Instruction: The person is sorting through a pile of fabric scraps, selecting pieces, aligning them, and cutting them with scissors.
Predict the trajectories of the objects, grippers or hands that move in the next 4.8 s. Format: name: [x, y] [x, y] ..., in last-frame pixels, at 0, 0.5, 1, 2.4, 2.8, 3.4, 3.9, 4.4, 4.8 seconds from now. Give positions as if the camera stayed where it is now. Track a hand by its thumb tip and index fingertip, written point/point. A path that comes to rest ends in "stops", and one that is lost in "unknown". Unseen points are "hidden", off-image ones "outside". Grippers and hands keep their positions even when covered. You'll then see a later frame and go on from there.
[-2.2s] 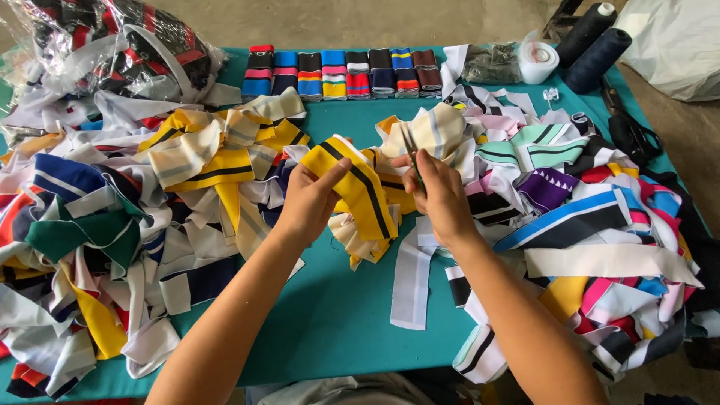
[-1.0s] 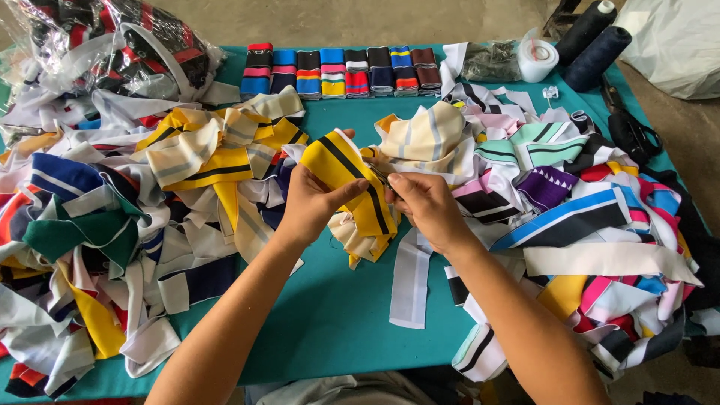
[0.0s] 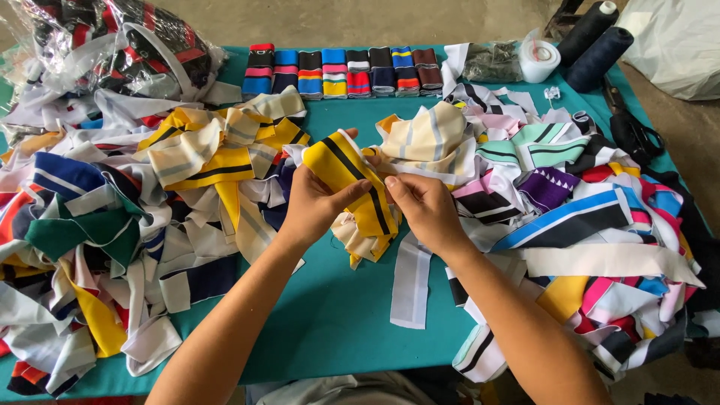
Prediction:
left hand: [372, 186]/[353, 133] [377, 192]/[360, 135] [379, 196]/[364, 136] [384, 205]/[374, 146] [383, 207]/[373, 152] [383, 210]/[376, 155] [387, 217]/[384, 159] [388, 220]/[383, 147] [391, 222]/[384, 141]

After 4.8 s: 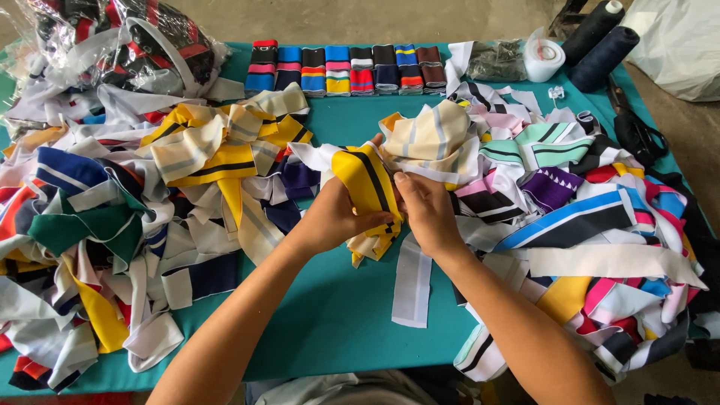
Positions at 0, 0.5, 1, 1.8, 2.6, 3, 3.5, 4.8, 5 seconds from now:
yellow fabric strip with black stripe and white end: [369, 187] [368, 187] [359, 181] [368, 195] [369, 195] [365, 191] [364, 198] [377, 200] [378, 200]
left hand: [394, 221]/[388, 140] [394, 222]/[385, 142] [381, 208]/[374, 141] [356, 153]/[363, 144] [364, 176]/[369, 172] [368, 180]/[361, 153] [366, 178]/[358, 146] [390, 177]/[384, 201] [394, 179]/[386, 192]
right hand: [397, 173]/[397, 208] [397, 176]/[393, 208] [407, 161]/[399, 190] [376, 192]/[379, 193] [367, 190]/[374, 195] [377, 181]/[379, 183] [380, 196]/[378, 195] [393, 179]/[392, 178] [384, 177]/[386, 178]

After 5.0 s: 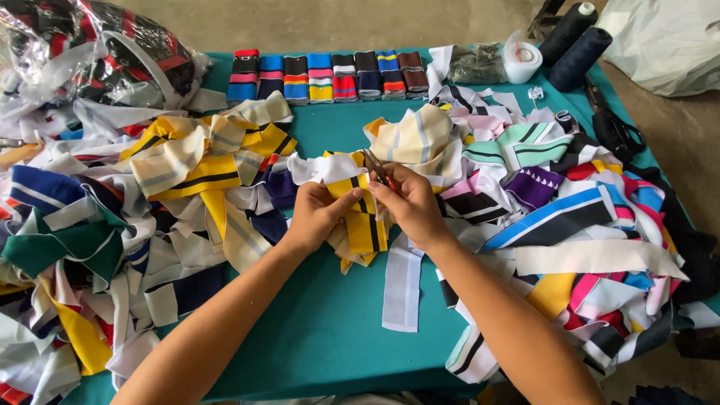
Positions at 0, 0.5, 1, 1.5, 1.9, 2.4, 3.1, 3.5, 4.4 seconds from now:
yellow fabric strip with black stripe and white end: [360, 205] [352, 206] [353, 206] [353, 207] [355, 208] [350, 201] [338, 194] [340, 195] [345, 193]
small red-handled thread snips: [380, 172] [376, 174] [379, 174] [378, 176] [371, 179] [373, 187] [359, 188] [360, 187] [364, 180]
left hand: [374, 183]/[368, 196] [360, 182]/[360, 188] [365, 185]/[360, 195] [365, 187]/[359, 196] [357, 174]/[349, 194] [351, 177]/[348, 182] [329, 164]/[323, 160] [333, 164]/[325, 157] [350, 173]/[335, 159]
right hand: [365, 181]/[367, 182] [362, 186]/[365, 185] [365, 183]/[367, 180] [362, 184]/[364, 181] [356, 185]/[359, 184] [385, 168]/[374, 180] [368, 182]/[369, 217] [369, 183]/[371, 217] [372, 174]/[362, 210]

